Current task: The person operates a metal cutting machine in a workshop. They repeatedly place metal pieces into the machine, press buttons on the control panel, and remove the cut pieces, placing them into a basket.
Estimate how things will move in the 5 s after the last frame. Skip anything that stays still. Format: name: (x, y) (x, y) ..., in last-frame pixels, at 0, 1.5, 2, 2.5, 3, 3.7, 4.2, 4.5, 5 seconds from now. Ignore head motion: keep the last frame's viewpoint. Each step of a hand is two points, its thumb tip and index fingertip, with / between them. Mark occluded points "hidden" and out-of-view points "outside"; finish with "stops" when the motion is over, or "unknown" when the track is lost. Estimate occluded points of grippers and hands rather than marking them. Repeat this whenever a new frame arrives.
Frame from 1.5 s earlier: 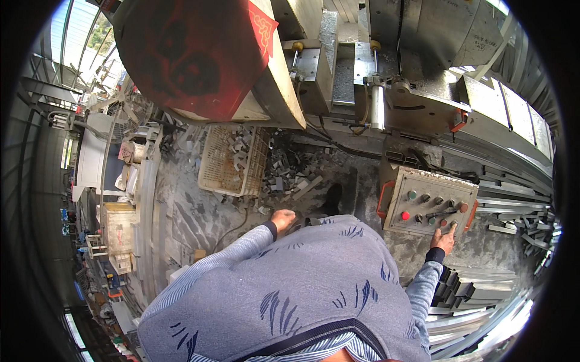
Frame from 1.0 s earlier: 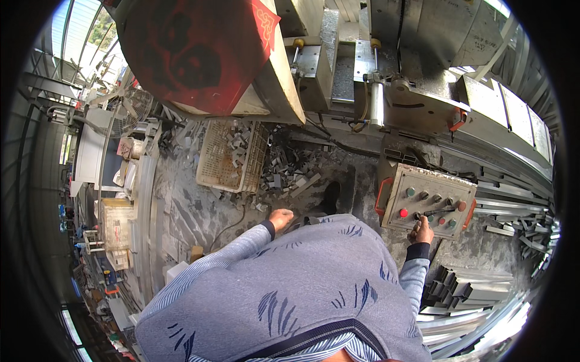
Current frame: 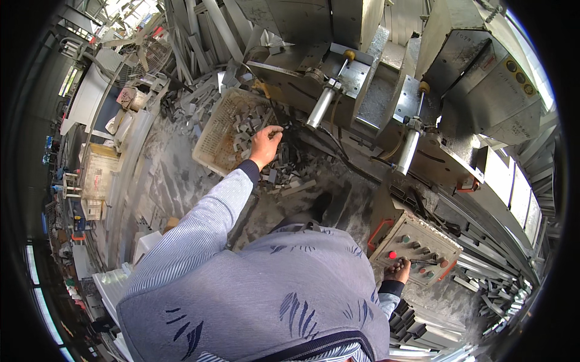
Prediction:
short aluminum bar: (349, 52) (351, 58) (341, 56) (341, 56) (340, 55) (341, 55) (340, 54) (337, 48) (337, 48)
left hand: (280, 135)/(280, 131) (333, 52)/(328, 49) (324, 50)/(319, 48) (322, 50)/(317, 48) (321, 49)/(317, 48) (322, 49)/(318, 48) (318, 48)/(315, 47) (296, 50)/(294, 49) (282, 209)/(276, 213)
right hand: (407, 258)/(402, 261) (406, 269)/(404, 269) (407, 270)/(404, 271) (406, 270)/(404, 271) (406, 269)/(404, 270) (408, 273)/(406, 272) (408, 273)/(405, 272) (409, 281)/(406, 282) (418, 280)/(426, 280)

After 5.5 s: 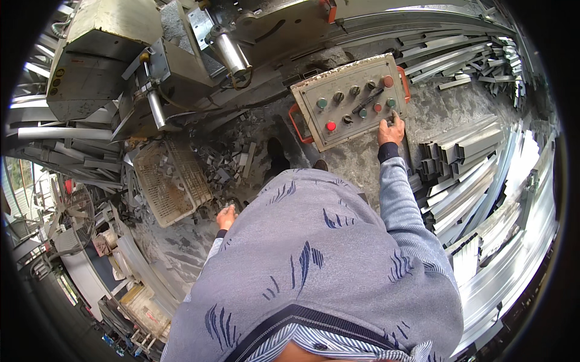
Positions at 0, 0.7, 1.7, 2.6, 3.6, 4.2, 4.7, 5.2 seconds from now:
left hand: (231, 204)/(234, 207) (245, 194)/(246, 195) (244, 196)/(244, 197) (243, 198)/(244, 199) (242, 195)/(243, 196) (242, 194)/(243, 195) (242, 197)/(243, 197) (242, 200)/(243, 200)
right hand: (384, 121)/(393, 112) (384, 116)/(394, 100) (384, 116)/(395, 99) (385, 117)/(396, 100) (385, 118)/(396, 101) (385, 117)/(396, 101) (384, 116)/(396, 101) (362, 122)/(365, 125)

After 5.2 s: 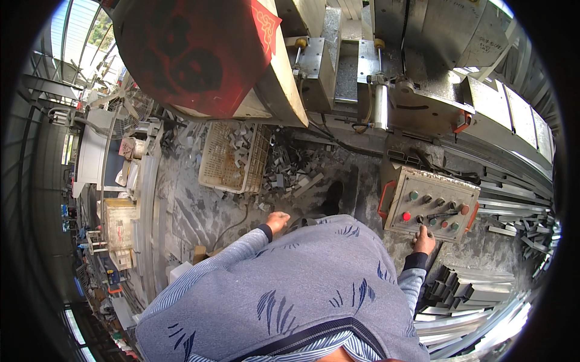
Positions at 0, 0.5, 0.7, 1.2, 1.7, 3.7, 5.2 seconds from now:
pneumatic clamp cylinder with yellow tip: (296, 71) (296, 71) (296, 71) (296, 71) (296, 71) (296, 71) (281, 88)
left hand: (289, 216)/(289, 217) (290, 219)/(290, 220) (292, 221)/(291, 222) (298, 224)/(297, 225) (263, 166)/(264, 168) (293, 46)/(289, 47) (289, 100)/(283, 99)
right hand: (425, 225)/(424, 229) (422, 216)/(419, 220) (423, 216)/(419, 221) (424, 214)/(421, 218) (426, 215)/(423, 220) (426, 229)/(425, 237) (284, 73)/(292, 57)

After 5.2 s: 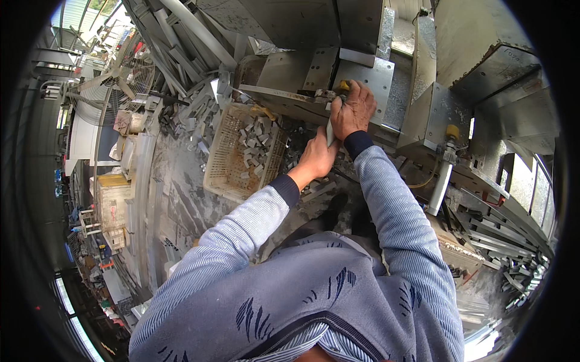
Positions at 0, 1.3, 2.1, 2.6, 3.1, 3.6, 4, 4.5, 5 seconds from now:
short aluminum bar: (357, 57) (347, 56) (339, 53) stops
pneumatic clamp cylinder with yellow tip: (333, 125) (329, 139) stops
left hand: (337, 139)/(327, 131) (333, 56)/(327, 52) (325, 56)/(319, 53) (325, 55)/(320, 51) (325, 54)/(319, 49) (324, 54)/(320, 49) stops
right hand: (337, 100)/(352, 82) (365, 63)/(372, 61) (358, 61)/(362, 58) (357, 62)/(361, 60) (358, 62)/(360, 61) (358, 63)/(360, 62) (358, 62)/(361, 61) (359, 63)/(359, 60) (389, 96)/(394, 85)

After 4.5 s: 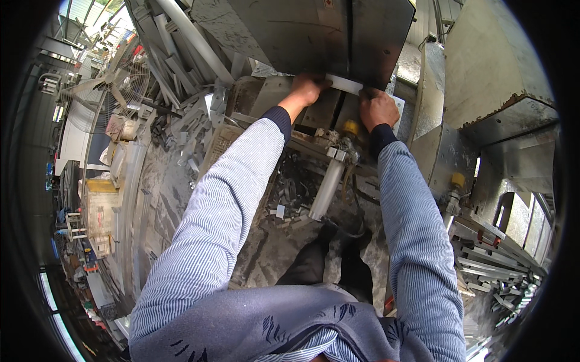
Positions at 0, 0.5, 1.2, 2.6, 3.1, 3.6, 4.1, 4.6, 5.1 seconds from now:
short aluminum bar: (344, 84) (344, 84) (325, 69) (341, 82) (343, 84) (343, 84) (343, 84) (343, 84) hidden
left hand: (331, 83)/(324, 79) (330, 82)/(325, 80) (305, 61)/(296, 59) (327, 80)/(319, 73) (321, 77)/(312, 72) (241, 145)/(239, 140) (275, 301)/(274, 298) (280, 294)/(280, 288) (265, 308)/(267, 307)
right hand: (365, 96)/(366, 92) (398, 142)/(404, 129) (416, 321)/(424, 319) (417, 311)/(418, 318) (419, 312)/(418, 315) (421, 317)/(426, 318) (427, 315)/(443, 312) (428, 312)/(444, 306) (432, 307)/(448, 302)

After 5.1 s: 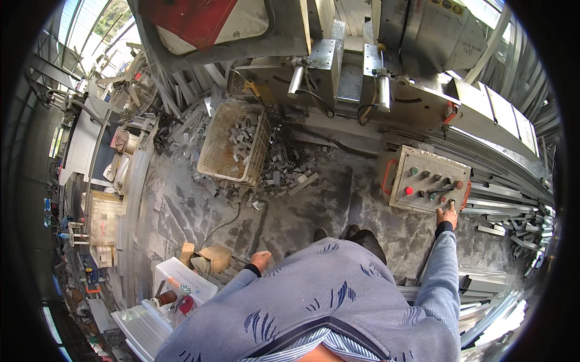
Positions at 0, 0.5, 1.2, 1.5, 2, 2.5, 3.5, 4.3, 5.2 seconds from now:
left hand: (270, 253)/(272, 254) (285, 260)/(285, 260) (312, 269)/(311, 268) (297, 278)/(296, 277) (307, 270)/(305, 269) (305, 274)/(304, 276) (305, 273)/(305, 271) (301, 268)/(300, 265) (312, 275)/(308, 270)
right hand: (440, 210)/(454, 201) (437, 210)/(453, 200) (435, 211)/(451, 199) (434, 211)/(451, 199) (435, 211)/(451, 199) (435, 211)/(451, 199) (434, 211)/(451, 199) (432, 214)/(440, 195) (415, 240)/(417, 234)

